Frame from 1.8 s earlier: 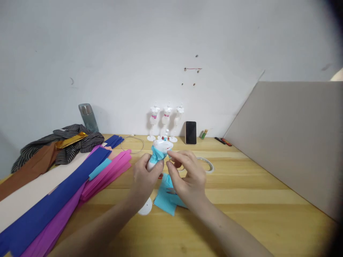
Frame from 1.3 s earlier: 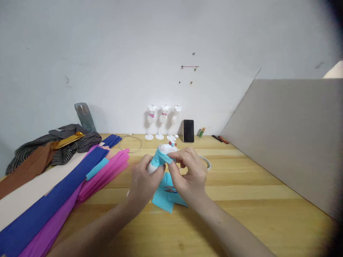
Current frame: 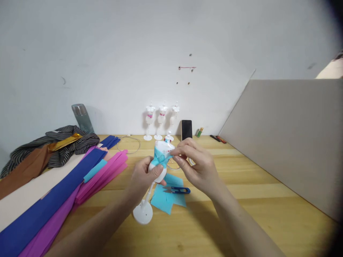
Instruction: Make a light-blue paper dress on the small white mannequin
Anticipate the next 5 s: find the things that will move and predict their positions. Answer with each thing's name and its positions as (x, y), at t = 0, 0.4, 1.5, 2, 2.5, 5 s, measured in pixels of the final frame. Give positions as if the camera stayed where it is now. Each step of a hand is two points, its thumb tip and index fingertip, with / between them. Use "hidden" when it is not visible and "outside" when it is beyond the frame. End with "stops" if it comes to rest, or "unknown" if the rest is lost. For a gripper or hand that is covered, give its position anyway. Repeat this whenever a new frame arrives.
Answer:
small white mannequin on a stand: (159, 166) (159, 164) (152, 155) (152, 156) (155, 155) (146, 151)
light-blue paper bodice piece: (160, 158) (159, 160) (150, 154) (146, 150) (149, 152) (137, 149)
right hand: (177, 155)/(171, 157) (174, 156)/(168, 159) (161, 161)/(160, 161) (157, 163)/(159, 157) (158, 161)/(162, 158) unknown

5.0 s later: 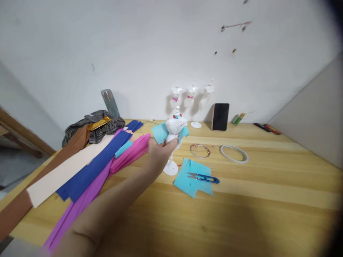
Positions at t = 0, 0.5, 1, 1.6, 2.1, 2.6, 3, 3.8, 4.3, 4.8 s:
small white mannequin on a stand: (173, 136) (177, 135) (176, 138) (177, 135) (180, 138) (178, 139) (180, 138) (180, 138) (177, 139) (176, 141)
light-blue paper bodice piece: (163, 132) (167, 134) (166, 134) (167, 130) (171, 129) (169, 131) (172, 131) (180, 136) (178, 138) (177, 137)
left hand: (184, 139)/(181, 133) (186, 142)/(183, 137) (184, 140)/(178, 132) (185, 140)/(180, 131) (185, 141)/(181, 139) (172, 132)/(171, 136) (171, 137)/(172, 147) (178, 143)/(179, 143) (179, 141)/(177, 137) (179, 140)/(178, 134)

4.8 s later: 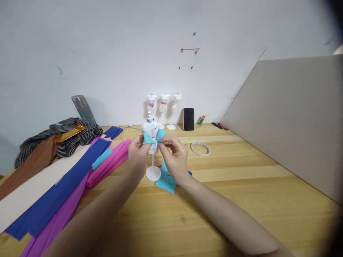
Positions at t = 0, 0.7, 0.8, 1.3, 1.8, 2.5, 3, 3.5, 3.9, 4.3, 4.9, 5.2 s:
left hand: (155, 142)/(154, 137) (154, 142)/(153, 146) (154, 142)/(153, 146) (150, 140)/(152, 142) (148, 143)/(149, 147) (148, 140)/(150, 142) (148, 142)/(148, 143) (149, 139)/(150, 144) stops
right hand: (160, 145)/(160, 144) (157, 147)/(154, 150) (157, 148)/(154, 150) (158, 147)/(156, 150) (158, 148)/(154, 149) (158, 149)/(154, 150) (156, 150)/(153, 151) (159, 150)/(158, 151) (157, 151)/(153, 152) (157, 151)/(151, 151) (161, 150)/(152, 144) (162, 149)/(154, 143)

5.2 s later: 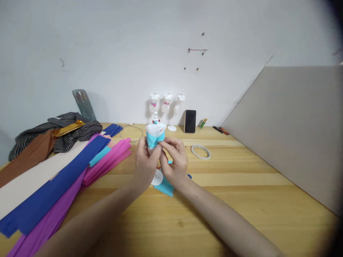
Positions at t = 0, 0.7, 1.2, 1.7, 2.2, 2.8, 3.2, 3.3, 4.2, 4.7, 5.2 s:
small white mannequin on a stand: (156, 141) (155, 142) (161, 139) (163, 140) (163, 143) (161, 146) (164, 147) (164, 147) (157, 142) stops
light-blue paper bodice piece: (155, 140) (154, 140) (159, 141) (160, 143) (162, 144) (160, 141) (164, 143) (164, 144) (156, 138) stops
left hand: (159, 144)/(154, 146) (156, 145)/(153, 145) (161, 146)/(155, 134) (164, 148)/(156, 136) (164, 147)/(158, 139) (162, 145)/(159, 135) (167, 148)/(161, 136) (168, 148)/(162, 137) (159, 142)/(154, 132) stops
right hand: (164, 150)/(157, 143) (164, 151)/(155, 146) (168, 144)/(168, 137) (172, 144)/(167, 146) (180, 140)/(175, 140) (177, 139)/(173, 135) (177, 139)/(172, 142) (177, 140)/(173, 142) (168, 146)/(160, 144) (167, 149)/(159, 146) (164, 148)/(159, 145)

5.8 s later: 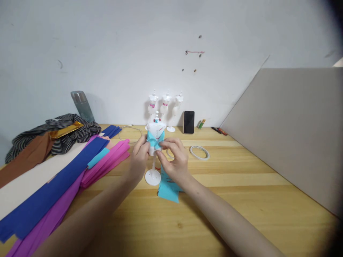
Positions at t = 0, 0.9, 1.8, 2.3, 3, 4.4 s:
right hand: (159, 150)/(159, 146) (163, 149)/(159, 150) (165, 150)/(161, 150) (163, 150)/(159, 151) (162, 149)/(162, 148) (159, 146)/(166, 143)

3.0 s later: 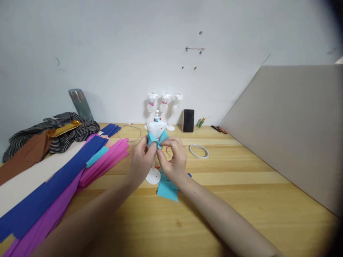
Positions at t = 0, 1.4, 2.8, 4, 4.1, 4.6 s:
left hand: (156, 143)/(156, 147) (155, 143)/(154, 148) (156, 145)/(156, 144) (164, 147)/(156, 134) (163, 147)/(155, 134) (161, 143)/(156, 135)
right hand: (161, 148)/(160, 147) (158, 144)/(165, 142) (160, 147)/(160, 149) (168, 145)/(160, 146) stops

